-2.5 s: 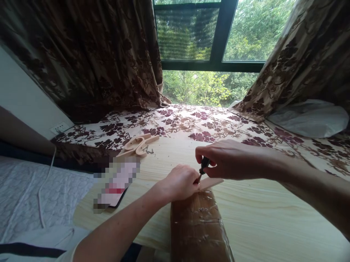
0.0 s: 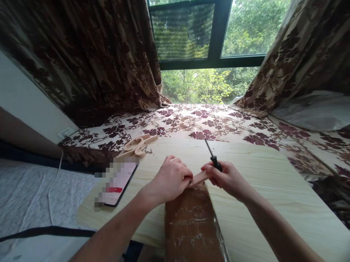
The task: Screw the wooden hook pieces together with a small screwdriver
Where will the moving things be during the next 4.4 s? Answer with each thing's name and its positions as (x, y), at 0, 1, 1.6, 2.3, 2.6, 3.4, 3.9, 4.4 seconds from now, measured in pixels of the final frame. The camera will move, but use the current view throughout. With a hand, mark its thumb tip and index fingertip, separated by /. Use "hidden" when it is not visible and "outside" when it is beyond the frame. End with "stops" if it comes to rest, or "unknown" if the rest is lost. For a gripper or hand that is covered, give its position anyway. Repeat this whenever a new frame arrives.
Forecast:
small black-handled screwdriver: (214, 159) (208, 149) (207, 150) (207, 152) (208, 154) (212, 164) (221, 181) (211, 183)
left hand: (189, 179)/(193, 186) (189, 174)/(192, 177) (189, 175)/(191, 178) (194, 176)/(189, 177) (190, 178)/(191, 182) (191, 179)/(192, 186) (190, 179)/(189, 190) (191, 180)/(189, 188)
right hand: (204, 168)/(204, 175) (200, 160)/(201, 166) (201, 161)/(200, 166) (201, 163)/(200, 167) (203, 165)/(202, 170) (205, 168)/(206, 174) (227, 188)/(224, 184) (215, 188)/(209, 187)

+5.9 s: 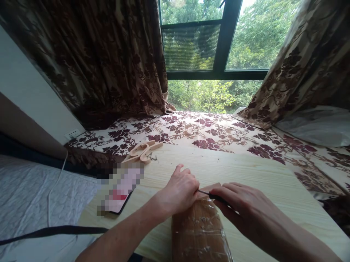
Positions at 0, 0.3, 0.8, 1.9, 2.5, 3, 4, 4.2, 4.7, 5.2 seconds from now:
small black-handled screwdriver: (213, 196) (213, 197) (212, 197) (210, 194) (208, 191) (207, 191) (205, 183) (205, 182) (203, 180) (202, 175)
right hand: (216, 201)/(215, 208) (217, 202)/(214, 208) (216, 203)/(209, 205) (213, 196)/(215, 208) (210, 192)/(209, 202) (211, 193)/(209, 202) (211, 187)/(210, 194) (211, 184)/(212, 192) (212, 185)/(208, 187) (207, 178)/(206, 180)

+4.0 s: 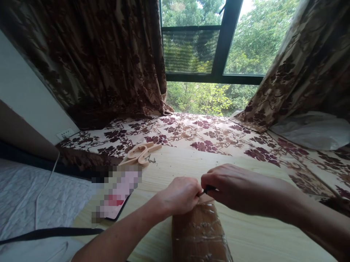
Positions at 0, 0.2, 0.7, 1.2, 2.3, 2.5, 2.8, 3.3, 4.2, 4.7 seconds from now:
small black-handled screwdriver: (207, 188) (208, 187) (205, 185) (204, 180) (204, 183) (204, 182) (201, 182) (201, 182) (204, 181) (203, 180)
right hand: (214, 192)/(213, 199) (214, 189)/(215, 197) (215, 190)/(210, 192) (210, 183)/(208, 185) (212, 185)/(205, 189) (210, 183)/(207, 184) (209, 182)/(207, 186) (203, 185)/(205, 187) (208, 183)/(207, 183) (205, 183)/(203, 180)

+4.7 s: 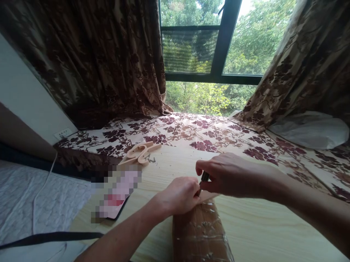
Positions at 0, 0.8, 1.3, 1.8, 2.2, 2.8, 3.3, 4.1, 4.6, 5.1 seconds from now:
small black-handled screwdriver: (204, 178) (205, 181) (210, 183) (228, 185) (225, 179) (219, 163) (220, 163) (224, 167) (226, 170) (225, 171)
wooden hook piece with screws: (203, 196) (202, 196) (203, 196) (205, 196) (201, 198) (194, 183) (197, 186) (201, 191) (204, 192) (204, 194)
left hand: (198, 195)/(198, 199) (203, 195)/(200, 201) (200, 196)/(198, 203) (199, 197)/(198, 204) (200, 198)/(198, 203) (193, 181)/(190, 188) (195, 182)/(193, 190) (198, 189)/(197, 193) (200, 191)/(199, 195) (200, 193)/(198, 197)
right hand: (206, 181)/(204, 178) (208, 183)/(212, 185) (214, 184)/(220, 189) (220, 188)/(219, 188) (216, 185)/(211, 188) (207, 169)/(204, 170) (210, 171)/(207, 173) (214, 175)/(210, 176) (216, 178)/(212, 179) (215, 179)/(212, 180)

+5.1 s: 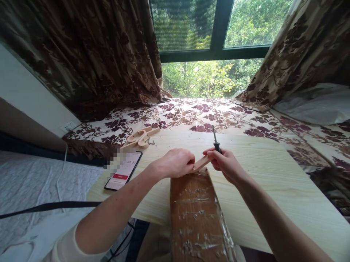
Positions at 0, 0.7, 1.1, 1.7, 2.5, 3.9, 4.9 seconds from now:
small black-handled screwdriver: (217, 146) (217, 150) (223, 163) (206, 164) (194, 158) (194, 154) (194, 152)
wooden hook piece with screws: (196, 167) (199, 168) (198, 169) (197, 170) (196, 170) (187, 172) (190, 169)
left hand: (193, 166)/(192, 170) (197, 168)/(194, 174) (192, 169)/(194, 174) (194, 169)/(191, 175) (195, 166)/(191, 173) (172, 177)/(171, 156) (201, 197)/(197, 173)
right hand: (207, 153)/(205, 155) (207, 156)/(204, 158) (229, 168)/(219, 161) (212, 165)/(208, 171) (201, 156)/(203, 161) (198, 156)/(195, 158) (191, 155)/(193, 156)

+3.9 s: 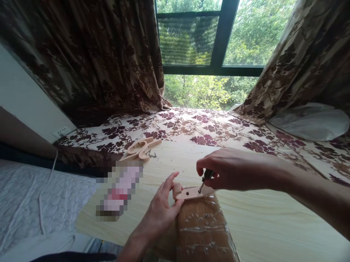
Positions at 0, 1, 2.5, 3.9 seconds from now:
small black-handled screwdriver: (206, 176) (205, 173) (205, 176) (219, 168)
wooden hook piece with screws: (194, 193) (197, 188) (195, 188) (202, 188)
left hand: (179, 198)/(177, 173) (210, 223)/(204, 194) (202, 208)/(201, 191) (212, 216)/(204, 192)
right hand: (211, 178)/(206, 180) (203, 177)/(204, 177) (213, 177)/(209, 179) (219, 168)/(221, 172)

